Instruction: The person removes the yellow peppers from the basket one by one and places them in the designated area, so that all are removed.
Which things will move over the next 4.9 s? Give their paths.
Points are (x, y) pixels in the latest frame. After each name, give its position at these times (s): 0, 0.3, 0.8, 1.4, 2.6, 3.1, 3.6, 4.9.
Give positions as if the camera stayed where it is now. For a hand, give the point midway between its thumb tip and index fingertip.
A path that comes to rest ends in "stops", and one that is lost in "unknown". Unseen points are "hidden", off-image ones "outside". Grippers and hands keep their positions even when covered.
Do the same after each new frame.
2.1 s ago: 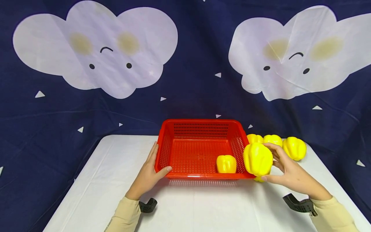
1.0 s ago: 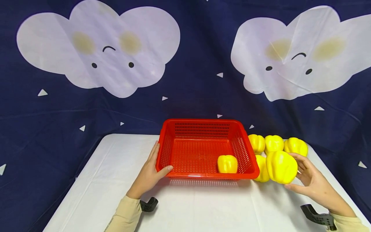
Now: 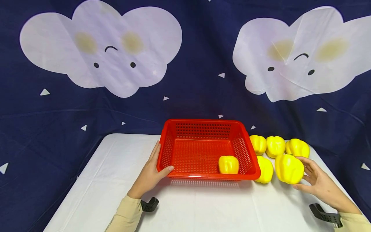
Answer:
right hand: (294, 171) (293, 173) (292, 175) (290, 175) (292, 171) (291, 163) (275, 154) (233, 147)

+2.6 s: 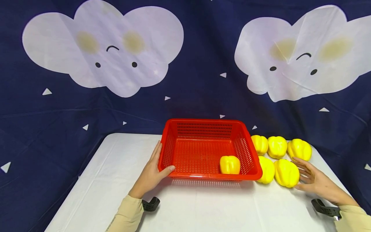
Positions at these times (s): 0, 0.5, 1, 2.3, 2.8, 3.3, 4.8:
right hand: (294, 171) (293, 163) (277, 154) (234, 147) (229, 158) (228, 164) (228, 166)

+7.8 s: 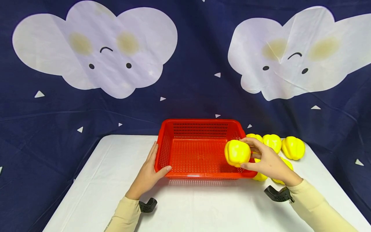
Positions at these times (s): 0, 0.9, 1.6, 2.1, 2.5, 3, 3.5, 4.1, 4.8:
yellow bell pepper: (238, 153) (261, 154) (278, 157) (289, 159) (295, 160) (300, 163) (303, 165) (307, 167) (307, 171)
right hand: (240, 153) (266, 154) (284, 158) (296, 161) (301, 161) (306, 162) (308, 164) (311, 166) (312, 170)

